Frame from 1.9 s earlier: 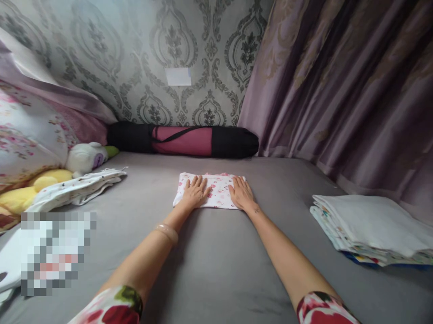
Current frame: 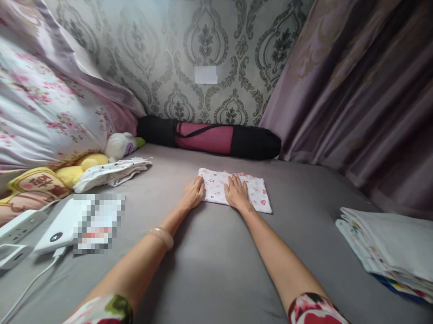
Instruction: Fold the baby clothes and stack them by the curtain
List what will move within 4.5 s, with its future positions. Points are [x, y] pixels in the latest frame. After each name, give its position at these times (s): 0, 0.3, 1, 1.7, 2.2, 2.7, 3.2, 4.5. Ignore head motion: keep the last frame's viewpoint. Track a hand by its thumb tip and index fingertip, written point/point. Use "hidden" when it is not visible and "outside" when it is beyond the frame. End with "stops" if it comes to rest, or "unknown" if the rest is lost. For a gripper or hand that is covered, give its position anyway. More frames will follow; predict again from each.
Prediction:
left hand: [203, 185]/[205, 178] [201, 184]/[204, 178] [195, 182]/[198, 175] [192, 175]/[198, 178] [203, 178]/[200, 174] [225, 186]/[224, 178] [223, 183]/[221, 176] [211, 183]/[206, 176]
right hand: [226, 185]/[229, 178] [223, 183]/[226, 176] [210, 180]/[212, 174] [195, 182]/[198, 173] [216, 182]/[217, 173] [228, 186]/[229, 177] [233, 186]/[234, 177] [253, 189]/[257, 182]

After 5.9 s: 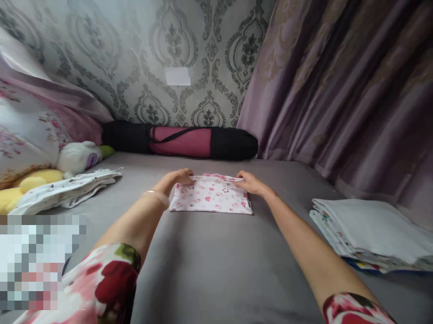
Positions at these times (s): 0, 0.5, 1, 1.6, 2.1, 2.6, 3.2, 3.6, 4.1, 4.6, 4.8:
pink-patterned baby top with pink collar: [212, 193] [212, 198] [218, 196] [213, 221] [210, 217] stops
left hand: [191, 185]/[193, 180] [175, 185]/[175, 183] [174, 193]/[180, 191] [165, 233]/[179, 228] [210, 212]/[212, 199] [210, 209]/[211, 198] [207, 209]/[203, 197] [197, 206]/[193, 196] [186, 209]/[184, 199] [177, 207]/[179, 198] [175, 209]/[176, 199]
right hand: [236, 184]/[236, 180] [254, 187]/[250, 181] [258, 201]/[251, 197] [257, 238]/[244, 239] [214, 213]/[213, 198] [213, 211]/[212, 198] [216, 212]/[217, 199] [226, 210]/[229, 197] [236, 206]/[240, 197] [227, 208]/[230, 197] [226, 208]/[229, 197]

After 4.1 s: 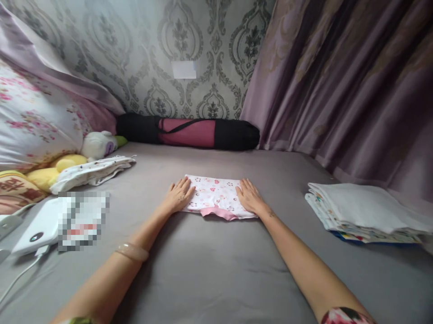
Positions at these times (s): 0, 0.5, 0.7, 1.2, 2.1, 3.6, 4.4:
left hand: [193, 189]/[191, 181] [186, 187]/[187, 180] [184, 188]/[185, 181] [183, 188]/[184, 182] [181, 187]/[184, 182] [175, 182]/[177, 178] [210, 189]/[212, 182]
right hand: [238, 188]/[241, 181] [230, 189]/[233, 181] [228, 189]/[231, 181] [218, 191]/[221, 183] [203, 188]/[210, 179] [176, 189]/[181, 179] [216, 191]/[216, 181]

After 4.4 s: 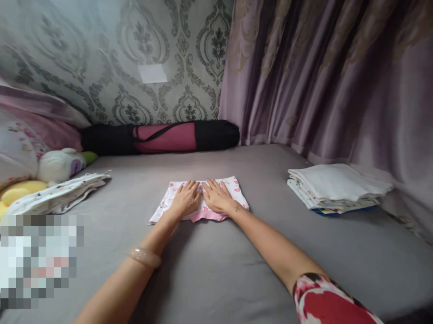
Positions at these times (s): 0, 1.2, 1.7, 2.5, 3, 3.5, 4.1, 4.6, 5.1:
pink-patterned baby top with pink collar: [201, 198] [203, 201] [203, 201] [262, 179] [344, 171] [359, 169] [345, 176] [338, 178] [335, 178]
left hand: [198, 192]/[199, 184] [175, 192]/[167, 192] [181, 199]/[171, 202] [232, 162]/[229, 164] [313, 156]/[310, 153] [333, 166]/[324, 159] [317, 179]/[300, 170] [327, 189]/[315, 180] [322, 191]/[310, 181]
right hand: [204, 193]/[203, 183] [237, 190]/[236, 185] [235, 192]/[239, 194] [295, 178]/[293, 174] [375, 163]/[375, 159] [400, 160]/[388, 154] [391, 169]/[379, 163] [360, 168]/[354, 170] [349, 169]/[350, 167]

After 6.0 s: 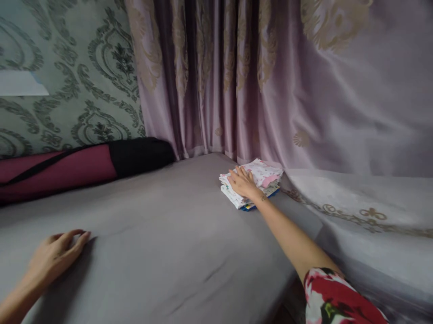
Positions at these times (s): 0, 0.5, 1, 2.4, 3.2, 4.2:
white printed baby top with ties: outside outside outside outside [7, 208] [105, 209]
left hand: [92, 233]/[87, 237] [71, 240]/[76, 236] [66, 241]/[68, 238] outside outside [39, 185]/[42, 185]

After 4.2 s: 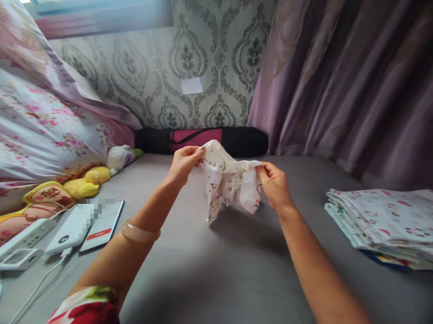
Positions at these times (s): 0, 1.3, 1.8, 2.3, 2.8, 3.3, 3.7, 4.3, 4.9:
white printed baby top with ties: [229, 180] [223, 210] [233, 203] [239, 196] [232, 214] [225, 217] [223, 209] [228, 204] [227, 204]
left hand: [207, 151]/[205, 151] [202, 194]/[207, 187] [203, 208]/[212, 195] [195, 172]/[194, 172] [200, 191]/[197, 194] [205, 197]/[202, 200] [205, 191]/[199, 200] [205, 183]/[206, 186] [202, 180]/[201, 187]
right hand: [257, 164]/[251, 166] [240, 184]/[239, 187] [264, 166]/[263, 169] [278, 160]/[278, 164] [266, 205]/[270, 209] [241, 205]/[238, 206] [239, 194]/[240, 195] [248, 186]/[248, 187] [247, 192]/[245, 192]

